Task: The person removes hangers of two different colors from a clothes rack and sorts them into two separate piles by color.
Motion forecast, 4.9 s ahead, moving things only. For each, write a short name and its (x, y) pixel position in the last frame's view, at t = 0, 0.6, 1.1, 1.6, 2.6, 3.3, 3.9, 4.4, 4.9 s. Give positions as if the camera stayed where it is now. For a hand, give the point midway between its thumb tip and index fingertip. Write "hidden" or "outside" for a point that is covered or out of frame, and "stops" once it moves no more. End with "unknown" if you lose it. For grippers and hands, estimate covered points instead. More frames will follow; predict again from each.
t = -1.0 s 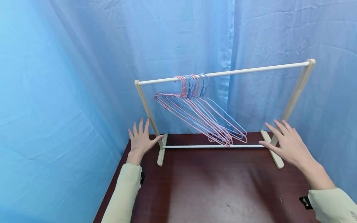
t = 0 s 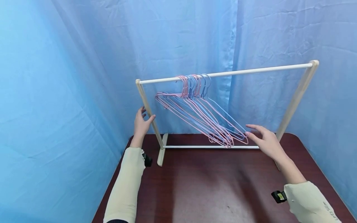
thin light blue wire hanger: (211, 113) (211, 113) (213, 114) (218, 111) (233, 115) (235, 131) (227, 140) (224, 149) (218, 156)
right hand: (248, 129) (246, 132) (251, 129) (258, 127) (283, 134) (287, 143) (276, 149) (270, 154) (260, 158)

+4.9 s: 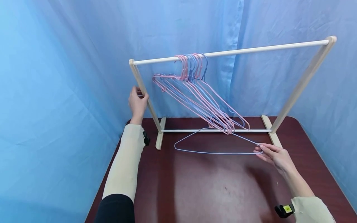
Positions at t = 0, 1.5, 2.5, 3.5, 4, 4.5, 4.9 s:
thin light blue wire hanger: (218, 142) (188, 156) (182, 158) stops
right hand: (261, 145) (230, 153) (221, 155) (220, 161) (223, 158) (229, 153) (234, 146)

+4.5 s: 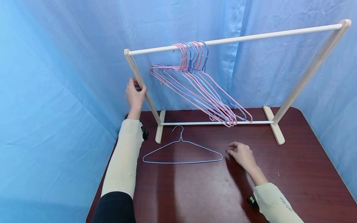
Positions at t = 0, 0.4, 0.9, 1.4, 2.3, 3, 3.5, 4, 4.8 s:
blue notched wire hanger: (208, 90) (208, 90) (208, 90) (208, 90) (205, 92) (208, 90) (211, 87) (220, 80) (236, 90)
right hand: (231, 147) (236, 140) (243, 131) (254, 115) (238, 115) (247, 110) (261, 102) (273, 100) (292, 110)

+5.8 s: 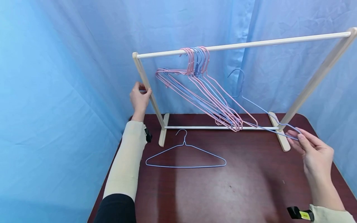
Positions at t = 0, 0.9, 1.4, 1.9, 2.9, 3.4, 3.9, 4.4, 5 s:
blue notched wire hanger: (242, 113) (232, 128) (216, 142) (204, 147) (189, 154) (188, 155) (187, 156) stops
right hand: (298, 131) (286, 138) (267, 146) (252, 148) (232, 153) (229, 157) stops

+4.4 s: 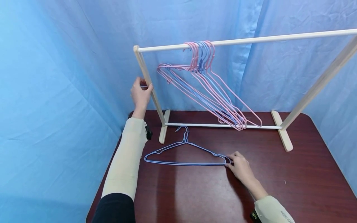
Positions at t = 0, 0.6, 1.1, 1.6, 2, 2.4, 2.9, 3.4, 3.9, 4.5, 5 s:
pink wire hanger with small hooks: (215, 93) (215, 93) (215, 93) (215, 93) (215, 93) (216, 93) (214, 95) (219, 94) (219, 95) (218, 95) (222, 95)
right hand: (228, 159) (230, 158) (239, 150) (248, 141) (262, 127) (266, 121) (262, 123) (270, 122) (269, 123) (266, 122) (271, 123)

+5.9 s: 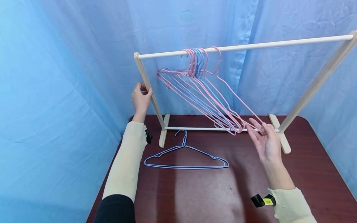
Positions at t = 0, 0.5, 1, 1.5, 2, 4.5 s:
pink wire hanger with small hooks: (221, 98) (232, 99) (234, 99) (246, 96) (258, 100) hidden
right hand: (265, 127) (279, 120) (282, 124) (300, 123) (321, 129) unknown

